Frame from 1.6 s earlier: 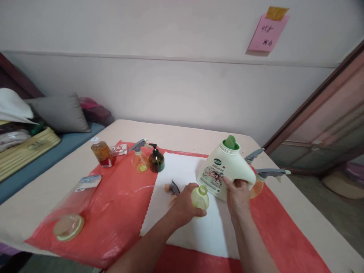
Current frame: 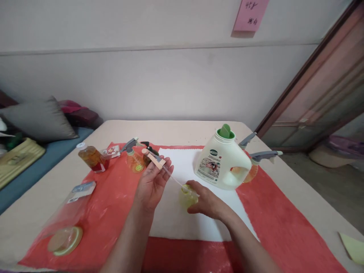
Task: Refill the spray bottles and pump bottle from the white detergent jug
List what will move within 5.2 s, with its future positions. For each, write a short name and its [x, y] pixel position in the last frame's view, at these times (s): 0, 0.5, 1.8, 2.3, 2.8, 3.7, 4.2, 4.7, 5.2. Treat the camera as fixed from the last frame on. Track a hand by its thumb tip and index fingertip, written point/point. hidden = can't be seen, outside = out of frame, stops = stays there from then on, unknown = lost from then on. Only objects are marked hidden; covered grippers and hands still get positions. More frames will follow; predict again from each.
smooth yellow spray bottle: [188, 197] [189, 198] [188, 196] [187, 195] [186, 182] [185, 182] [186, 183] [185, 195] [179, 196]
grey spray head with peach trigger: [154, 157] [144, 158] [183, 170] [178, 167] [159, 159] [157, 159] [160, 160] [167, 159] [158, 163]
left hand: [160, 162]/[161, 158] [148, 160]/[148, 154] [187, 176]/[186, 167] [183, 172]/[180, 165] [164, 165]/[165, 162] [164, 165]/[157, 154] [167, 167]/[165, 159] [167, 167]/[172, 162] [166, 165]/[168, 165]
right hand: [191, 211]/[185, 186] [191, 211]/[186, 185] [189, 212]/[185, 181] [190, 212]/[189, 184] [186, 194]/[193, 170] [182, 194]/[195, 173] [184, 195]/[195, 174] [192, 183]/[176, 190] [188, 188]/[176, 187]

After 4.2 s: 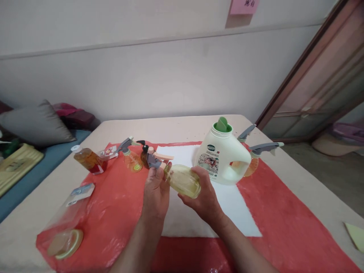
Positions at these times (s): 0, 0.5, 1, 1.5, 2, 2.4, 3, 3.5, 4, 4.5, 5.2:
smooth yellow spray bottle: [184, 180] [182, 193] [176, 195] [178, 204] [176, 190] [176, 195] [178, 208] [315, 171] [264, 184] stops
grey spray head with peach trigger: [154, 159] [161, 157] [152, 162] [150, 165] [161, 155] [154, 159] [167, 163] hidden [285, 167] [294, 168] [294, 168]
left hand: [162, 166]/[160, 157] [162, 165]/[167, 160] [161, 164]/[163, 164] [159, 168]/[168, 170] [161, 163]/[171, 164] [164, 165]/[170, 168] [174, 174]/[176, 174] [175, 177]/[177, 169] [176, 174]/[176, 168] [169, 170]/[169, 167] [138, 159]/[127, 155]
right hand: [182, 193]/[192, 171] [189, 181]/[173, 189] [184, 186]/[173, 186] [186, 188]/[163, 207] [186, 186]/[173, 185] [177, 197]/[178, 185] [183, 226]/[171, 186] [309, 188]/[328, 155] [254, 182]/[273, 182] [256, 176]/[280, 161] [192, 181]/[196, 169]

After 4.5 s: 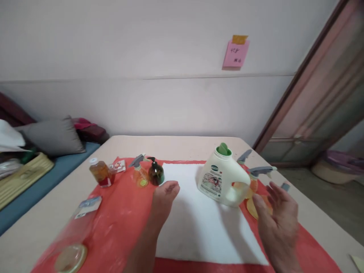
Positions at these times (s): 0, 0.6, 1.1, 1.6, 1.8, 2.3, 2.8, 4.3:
ribbed yellow spray bottle: [140, 177] [142, 176] [177, 186] [195, 199] [193, 199] [196, 193] [202, 196] [233, 182]
grey spray head with pale green trigger: [137, 161] [138, 162] [152, 157] [169, 174] [166, 175] [172, 172] [173, 174] [162, 182]
left hand: [179, 186]/[178, 184] [147, 174]/[137, 169] [173, 179]/[166, 170] [174, 178]/[170, 175] [173, 179]/[169, 183] [170, 179]/[173, 174] [160, 173]/[154, 165] [156, 177]/[154, 179]
right hand: [256, 195]/[274, 184] [199, 198]/[202, 188] [211, 193]/[190, 190] [207, 191]/[199, 197] [203, 198]/[199, 191] [201, 207]/[206, 186] [212, 188]/[203, 193] [247, 187]/[237, 177]

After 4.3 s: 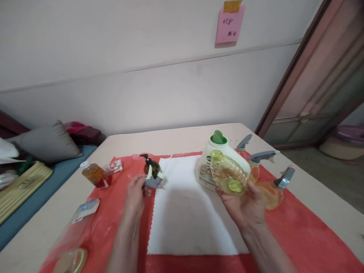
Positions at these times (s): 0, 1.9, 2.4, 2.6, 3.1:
white detergent jug: [221, 162] hidden hidden hidden [249, 196]
ribbed yellow spray bottle: [229, 173] [174, 186] [176, 190] [177, 192] [179, 196]
left hand: [148, 175]/[146, 177] [181, 197]/[174, 178] unknown

